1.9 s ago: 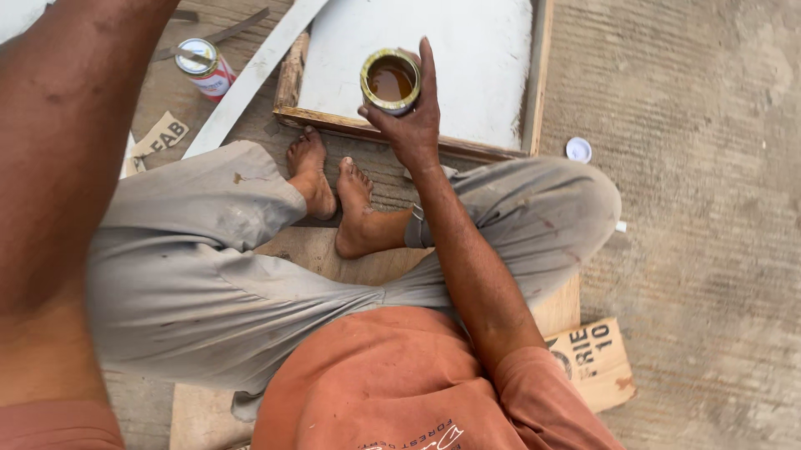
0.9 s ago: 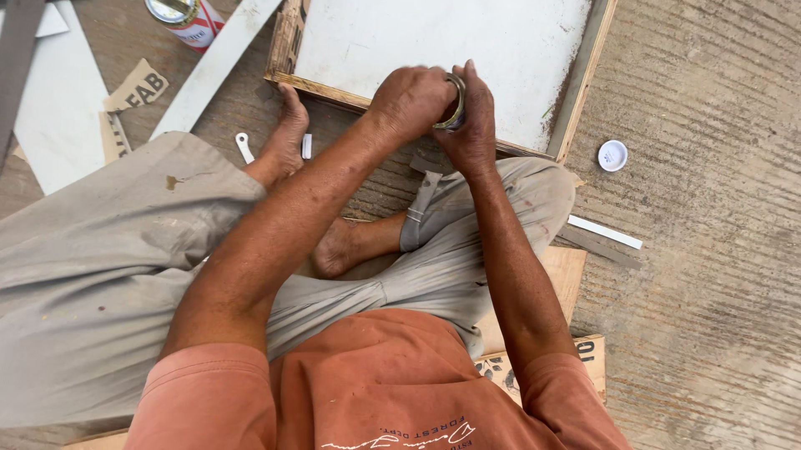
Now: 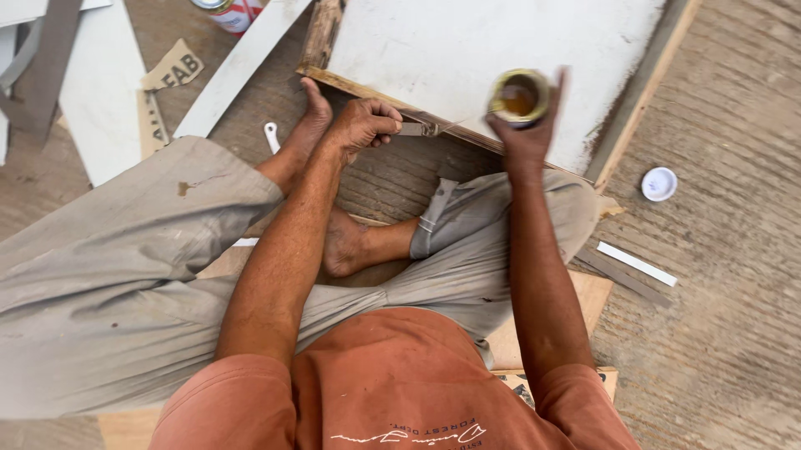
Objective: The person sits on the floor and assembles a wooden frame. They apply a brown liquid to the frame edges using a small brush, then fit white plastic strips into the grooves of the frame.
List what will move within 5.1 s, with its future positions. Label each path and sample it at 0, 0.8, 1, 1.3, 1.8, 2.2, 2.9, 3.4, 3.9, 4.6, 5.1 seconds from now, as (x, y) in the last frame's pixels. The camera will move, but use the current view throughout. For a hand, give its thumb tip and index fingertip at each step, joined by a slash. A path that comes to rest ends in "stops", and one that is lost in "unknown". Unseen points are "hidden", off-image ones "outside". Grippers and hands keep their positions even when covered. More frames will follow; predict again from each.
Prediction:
small open glue can: (518, 99) (525, 111) (524, 111) (523, 111) (524, 111) (524, 112) (521, 112) (523, 114) (522, 114) (530, 116) (543, 121)
flat glue applicator strip: (416, 129) (376, 117) (384, 125) (403, 135) (452, 148) (355, 106) (340, 94) (342, 95) (352, 101) (436, 136) (479, 153)
left hand: (396, 124)/(394, 118) (374, 131)/(370, 119) (387, 137)/(378, 121) (406, 151)/(397, 130) (442, 164)/(446, 145) (357, 127)/(356, 109) (350, 110)/(350, 102) (349, 114)/(346, 99) (359, 121)/(356, 106) (435, 160)/(437, 140) (469, 167)/(477, 154)
right hand: (482, 120)/(564, 76) (487, 124)/(568, 88) (486, 125)/(566, 88) (485, 125)/(565, 89) (486, 127)/(564, 89) (485, 126)/(564, 89) (484, 125)/(561, 91) (486, 127)/(561, 92) (485, 127)/(561, 93) (491, 130)/(570, 97) (505, 131)/(585, 102)

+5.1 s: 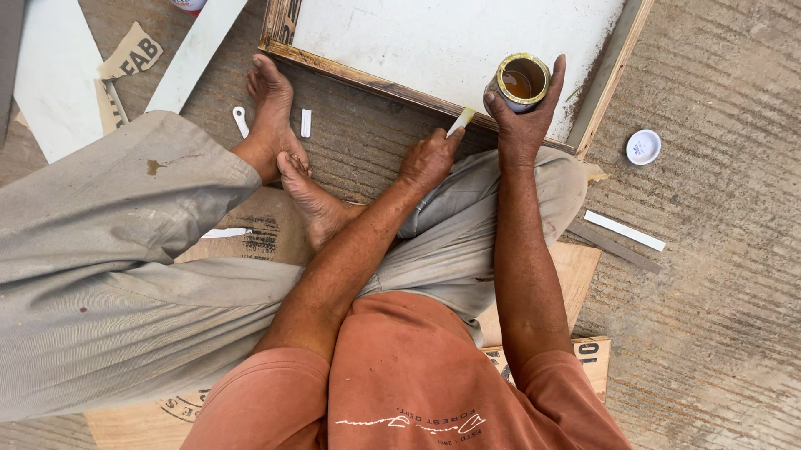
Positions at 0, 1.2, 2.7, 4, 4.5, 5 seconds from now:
small open glue can: (519, 82) (515, 85) (505, 82) (530, 85) (545, 96) (613, 138)
flat glue applicator strip: (459, 124) (263, 49) (307, 65) (308, 69) (451, 43) (548, 103)
left hand: (450, 139)/(458, 125) (264, 71)/(251, 50) (316, 86)/(310, 70) (322, 80)/(313, 64) (444, 71)/(445, 52) (588, 127)/(590, 114)
right hand: (481, 95)/(561, 60) (476, 96)/(555, 60) (469, 95)/(545, 55) (493, 96)/(572, 60) (501, 119)/(604, 67) (553, 147)/(680, 114)

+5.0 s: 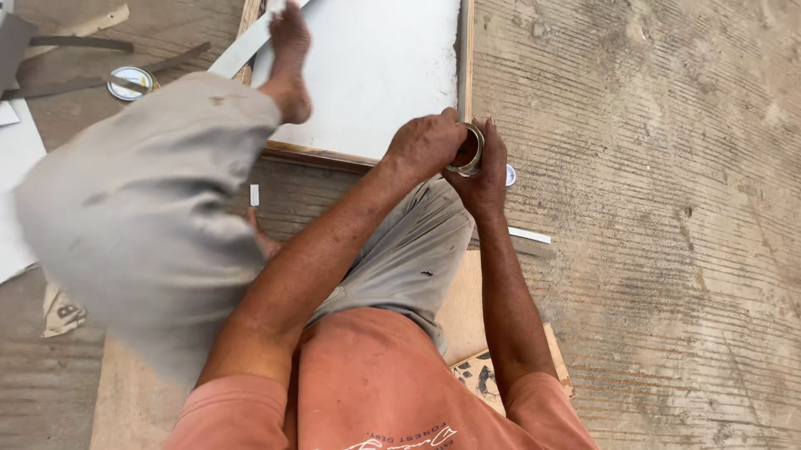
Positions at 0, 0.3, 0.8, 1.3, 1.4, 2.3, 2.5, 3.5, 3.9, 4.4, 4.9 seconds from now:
small open glue can: (466, 149) (484, 157) (505, 154) (526, 174) (504, 181) (473, 181) stops
flat glue applicator strip: (423, 142) (474, 153) (480, 138) (385, 176) (342, 187) (327, 198) (324, 196) (378, 209) (410, 212) (324, 197) (279, 188)
left hand: (450, 148)/(449, 142) (473, 144)/(467, 145) (462, 127)/(461, 134) (370, 172)/(373, 177) (331, 188)/(332, 191) (321, 211)/(317, 197) (319, 210)/(315, 197) (376, 224)/(376, 205) (399, 227)/(404, 208) (321, 207)/(316, 191) (287, 198)/(273, 185)
right hand: (436, 169)/(489, 121) (464, 178)/(506, 122) (482, 182)/(536, 114) (504, 176)/(542, 164) (482, 182)/(521, 174) (450, 195)/(494, 176) (450, 195)/(492, 176) (444, 192)/(487, 175) stops

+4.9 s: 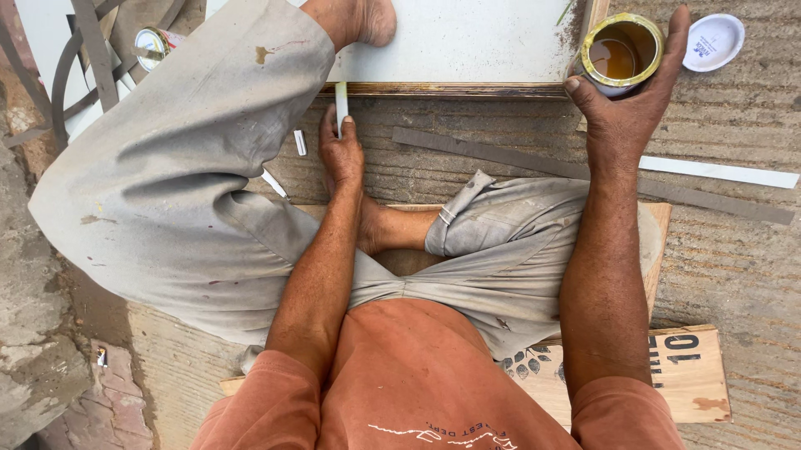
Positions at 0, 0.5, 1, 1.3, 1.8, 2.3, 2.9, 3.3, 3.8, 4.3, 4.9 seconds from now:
small open glue can: (619, 55) (617, 57) (615, 57) (613, 57) (615, 58) (619, 60) (619, 56) (619, 56) (629, 61) stops
flat glue applicator strip: (342, 108) (403, 106) (453, 112) (403, 110) (394, 117) (506, 119) (459, 118) (338, 110) (426, 116) (514, 123) (528, 121)
left hand: (351, 119)/(335, 103) (408, 122)/(396, 104) (452, 132)/(446, 111) (406, 129)/(398, 110) (397, 121)/(391, 119) (504, 132)/(498, 131) (457, 130)/(454, 129) (340, 110)/(340, 112) (430, 120)/(427, 123) (509, 132)/(505, 135) (525, 131)/(520, 134)
right hand: (561, 94)/(675, 27) (558, 96)/(667, 30) (556, 95)/(664, 31) (555, 95)/(663, 30) (559, 94)/(665, 32) (560, 95)/(666, 36) (563, 92)/(669, 34) (562, 93)/(670, 33) (569, 91)/(680, 41) (580, 91)/(681, 49) (578, 90)/(684, 44)

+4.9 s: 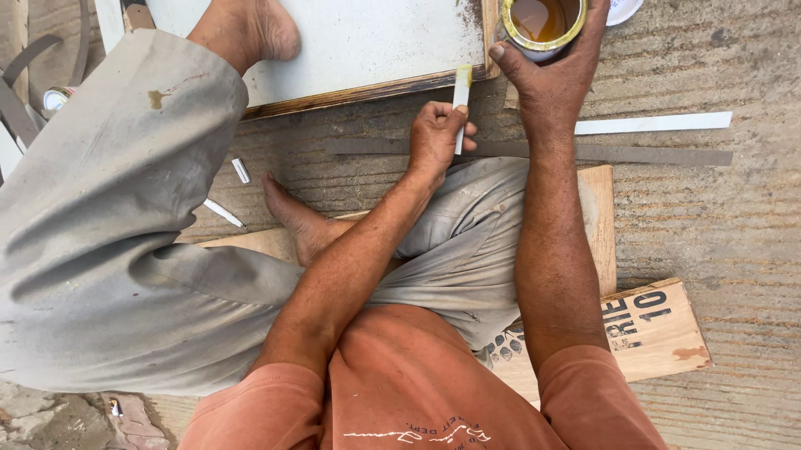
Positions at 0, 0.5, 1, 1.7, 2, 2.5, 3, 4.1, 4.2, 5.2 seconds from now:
small open glue can: (542, 21) (521, 23) (487, 49) (513, 34) (610, 21) (591, 24) stops
flat glue applicator strip: (461, 99) (383, 48) (403, 62) (430, 79) (441, 86) (459, 92) (462, 89) (417, 112) (438, 107) (470, 111)
left hand: (460, 109)/(456, 113) (379, 76)/(377, 69) (470, 44)/(469, 42) (406, 87)/(406, 84) (422, 99)/(423, 97) (441, 115)/(442, 101) (446, 111)/(453, 95) (426, 117)/(426, 122) (445, 114)/(444, 120) (474, 128)/(472, 132)
right hand: (493, 61)/outside (463, 71)/outside (457, 83)/outside (477, 64)/outside (546, 46)/(667, 0) (531, 50)/(644, 1) stops

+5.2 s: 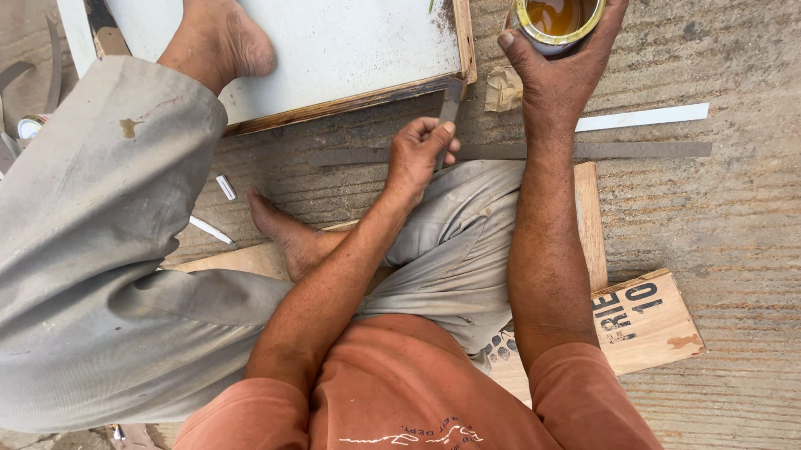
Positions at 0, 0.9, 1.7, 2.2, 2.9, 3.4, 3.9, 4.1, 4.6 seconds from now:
flat glue applicator strip: (449, 111) (456, 101) (503, 101) (431, 103) (457, 95) (454, 80) (457, 84) (420, 96) (440, 82)
left hand: (454, 127)/(453, 131) (462, 111)/(463, 119) (495, 117)/(493, 123) (434, 115)/(433, 125) (458, 106)/(458, 118) (447, 99)/(441, 112) (446, 104)/(443, 116) (421, 115)/(419, 126) (430, 76)/(413, 74)

